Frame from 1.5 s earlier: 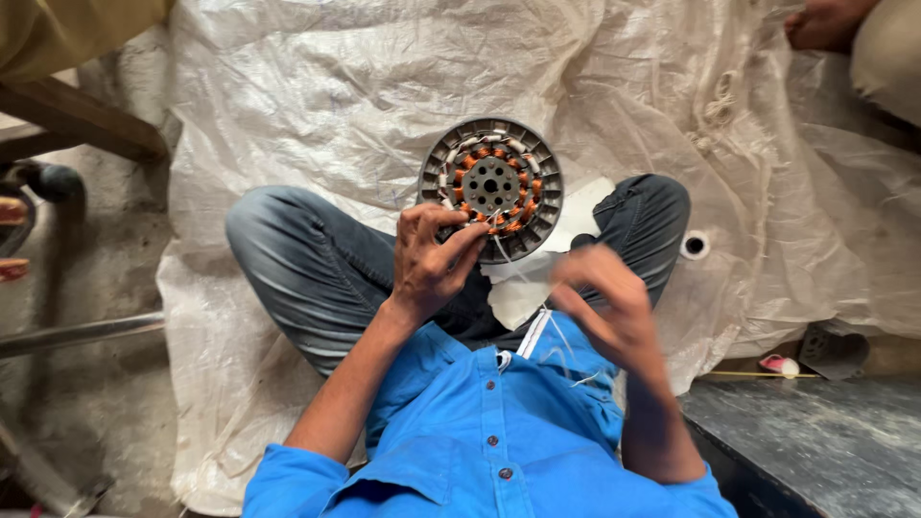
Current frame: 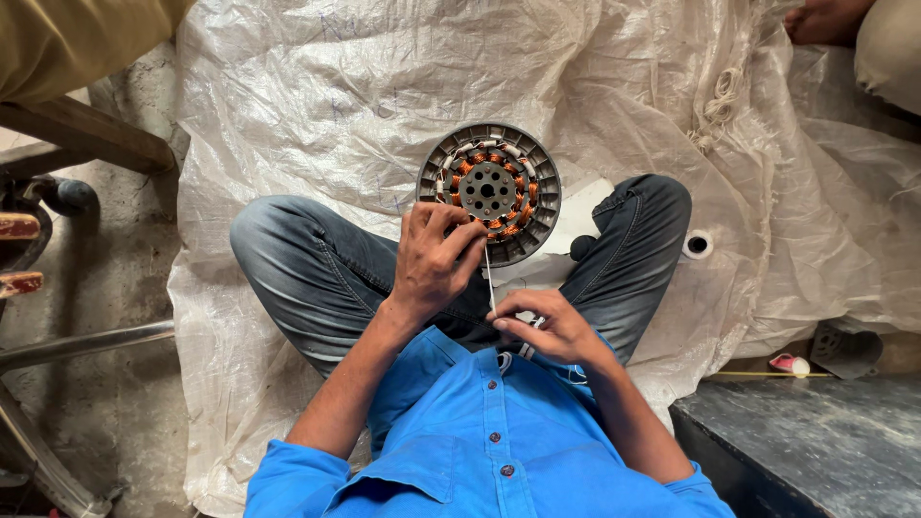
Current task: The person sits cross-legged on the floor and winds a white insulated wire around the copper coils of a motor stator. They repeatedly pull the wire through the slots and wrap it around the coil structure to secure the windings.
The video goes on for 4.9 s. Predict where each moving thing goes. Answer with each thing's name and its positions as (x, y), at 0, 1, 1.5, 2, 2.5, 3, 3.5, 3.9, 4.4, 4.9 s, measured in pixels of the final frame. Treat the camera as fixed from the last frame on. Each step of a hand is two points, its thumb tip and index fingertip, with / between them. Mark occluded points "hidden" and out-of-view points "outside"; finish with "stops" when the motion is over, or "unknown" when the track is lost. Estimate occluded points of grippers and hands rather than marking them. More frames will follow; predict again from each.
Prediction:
white insulated wire: (492, 299) (502, 312) (553, 335) (635, 309) (638, 305) (582, 299) (523, 290) (520, 293) (508, 285) (505, 291)
left hand: (482, 241)/(482, 229) (475, 247)/(479, 231) (516, 340)/(533, 316) (507, 316)/(512, 304) (499, 331)/(503, 325) (524, 307)/(524, 275) (524, 314)/(526, 306) (516, 327)/(517, 308) (505, 289)/(501, 281) (484, 266)/(487, 275)
right hand: (501, 322)/(494, 316) (509, 355)/(508, 349) (588, 350)/(586, 355) (883, 322)/(859, 327) (860, 275)/(853, 275) (711, 286)/(687, 234) (561, 290)/(544, 262) (594, 255)/(594, 241) (521, 290)/(516, 273) (515, 279)/(524, 272)

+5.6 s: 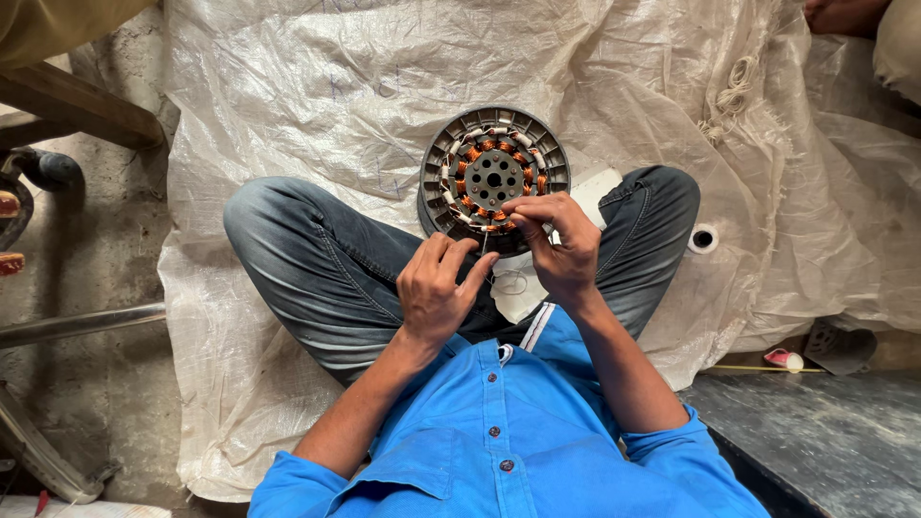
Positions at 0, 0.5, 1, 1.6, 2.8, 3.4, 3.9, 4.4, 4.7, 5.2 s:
white insulated wire: (485, 248) (477, 245) (488, 252) (478, 285) (519, 239) (506, 223) (494, 206) (483, 193) (490, 211) (488, 290)
left hand: (492, 255)/(474, 245) (477, 243)/(467, 232) (493, 252)/(492, 242) (511, 340)/(520, 318) (482, 276)/(508, 279) (455, 135)/(451, 118) (481, 235)/(478, 221) stops
right hand: (512, 218)/(517, 212) (503, 201)/(506, 194) (495, 214)/(500, 191) (480, 370)/(458, 352) (581, 245)/(585, 243) (490, 250)/(496, 244) (489, 220)/(496, 214) (481, 202)/(488, 192) (505, 225)/(523, 210) (502, 279)/(514, 268)

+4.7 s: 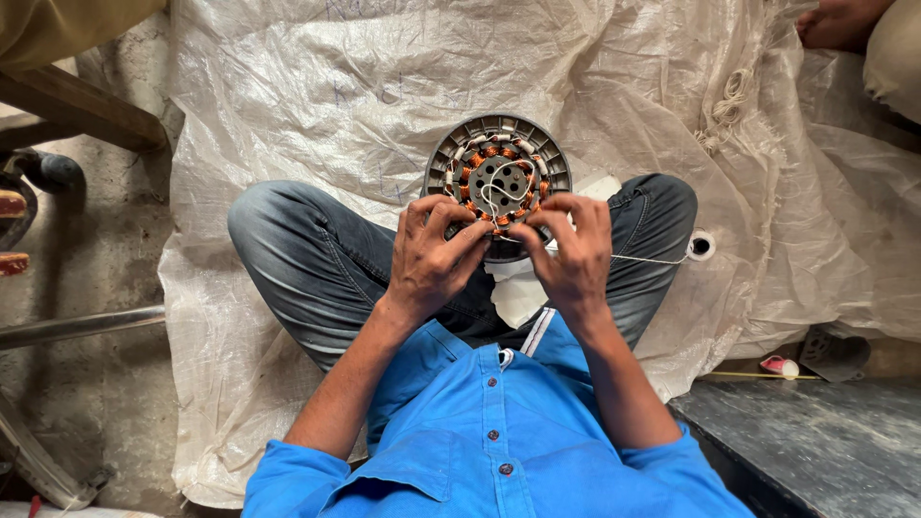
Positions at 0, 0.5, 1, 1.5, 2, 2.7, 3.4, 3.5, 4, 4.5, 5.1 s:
white insulated wire: (497, 219) (494, 297) (504, 255) (507, 285) (490, 295) (550, 307) (609, 298) (612, 307) (573, 275) (562, 297) (543, 279)
left hand: (484, 244)/(487, 224) (486, 246)/(489, 228) (486, 244)/(486, 226) (484, 245)/(487, 224) (483, 243)/(484, 229) (476, 243)/(490, 228) (516, 324)/(512, 319) (515, 328)/(511, 321) (549, 329)/(549, 271) (528, 325)/(526, 319) (511, 299)/(509, 275)
right hand: (511, 232)/(529, 217) (508, 286)/(520, 275) (491, 266)/(510, 249) (514, 289)/(504, 288) (496, 318)/(493, 318) (603, 379)/(594, 368) (814, 271)/(821, 272) (839, 277)/(844, 277) (624, 307)/(629, 262) (640, 261)/(637, 245) (571, 268)/(564, 251)

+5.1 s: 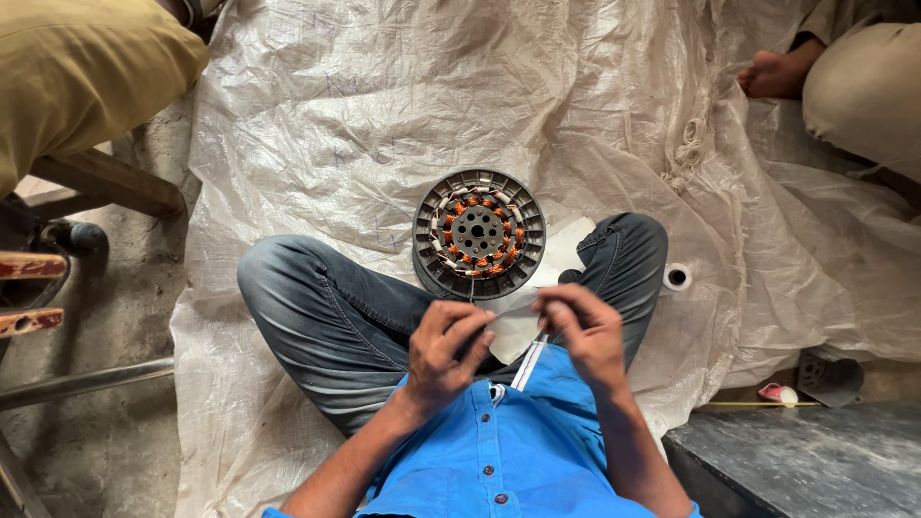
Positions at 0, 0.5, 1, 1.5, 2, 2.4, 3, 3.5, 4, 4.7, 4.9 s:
white insulated wire: (525, 317) (498, 324) (493, 323) (497, 328) (469, 301) (471, 298) (471, 292) (470, 321) (467, 278) (471, 309) (487, 310)
left hand: (496, 336)/(492, 314) (493, 337)/(496, 328) (484, 320)/(485, 325) (505, 342)/(506, 343) (494, 348)/(491, 346) (498, 354)/(491, 350) (475, 298)/(463, 280) (465, 288)/(474, 276) (485, 329)/(486, 323) (511, 357)/(520, 345) (523, 391)/(527, 390)
right hand: (552, 305)/(544, 290) (505, 327)/(507, 315) (510, 319)/(519, 311) (533, 319)/(536, 310) (513, 275)/(517, 269) (491, 265)/(495, 257) (478, 250)/(481, 243) (475, 252)/(477, 241) (497, 283)/(499, 260) (468, 406)/(455, 384) (506, 366)/(489, 342)

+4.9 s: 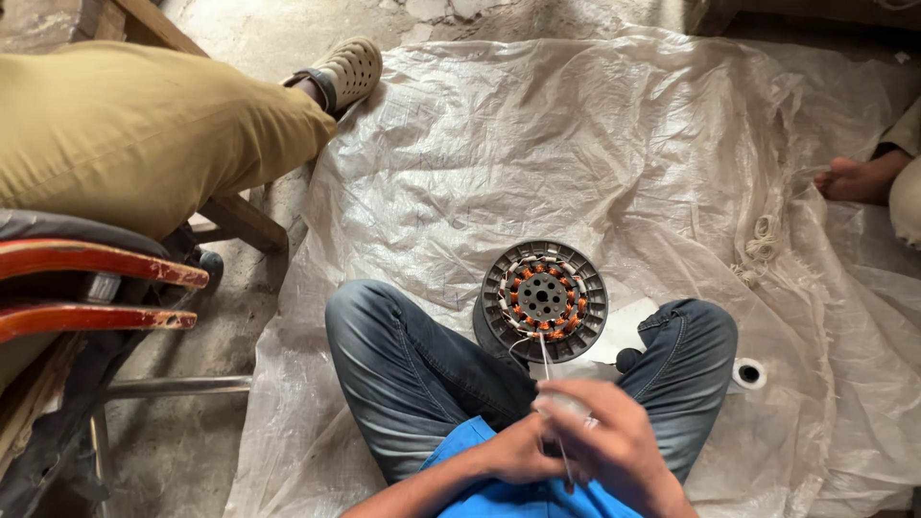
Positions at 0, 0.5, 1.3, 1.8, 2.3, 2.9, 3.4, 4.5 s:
white insulated wire: (548, 377) (541, 386) (614, 363) (578, 351) (544, 362) (545, 351) (554, 334) (561, 353)
left hand: (578, 474)/(582, 475) (554, 472)/(565, 478) (569, 433)/(574, 434) (544, 397)/(550, 410) (535, 384)/(533, 425) (545, 322)/(535, 330) (551, 322)/(548, 312) (555, 370)/(550, 356)
right hand: (561, 433)/(547, 403) (591, 436)/(576, 414) (833, 429)/(827, 421) (717, 382)/(737, 373) (553, 372)/(541, 353) (558, 367)/(553, 355) (558, 364)/(557, 351) (562, 370)/(562, 355)

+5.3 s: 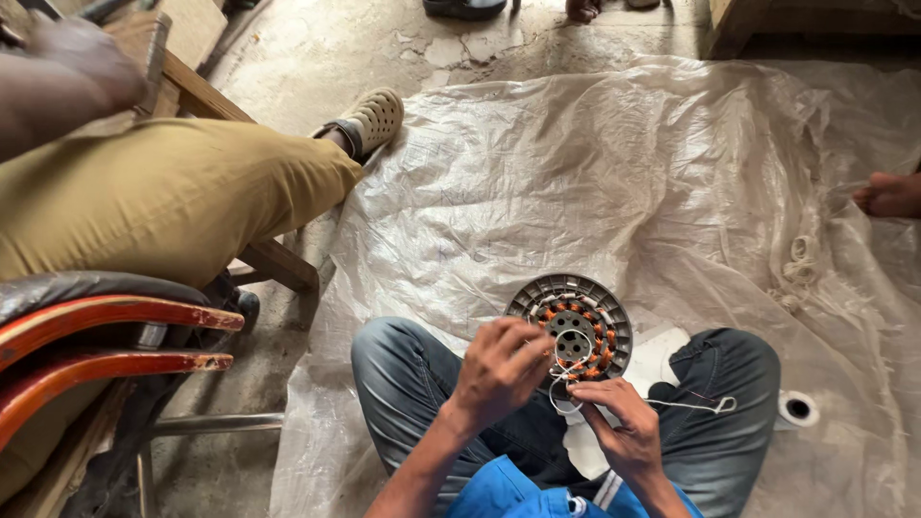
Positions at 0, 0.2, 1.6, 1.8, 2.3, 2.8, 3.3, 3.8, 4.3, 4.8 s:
white insulated wire: (564, 380) (572, 373) stops
left hand: (555, 363)/(551, 341) (558, 377)/(558, 362) (560, 381)/(564, 366) (561, 382)/(564, 367) (563, 379)/(561, 369) (561, 380)/(559, 370) (555, 380)/(557, 368) (538, 353)/(532, 317) (557, 379)/(562, 365) (561, 383)/(568, 367)

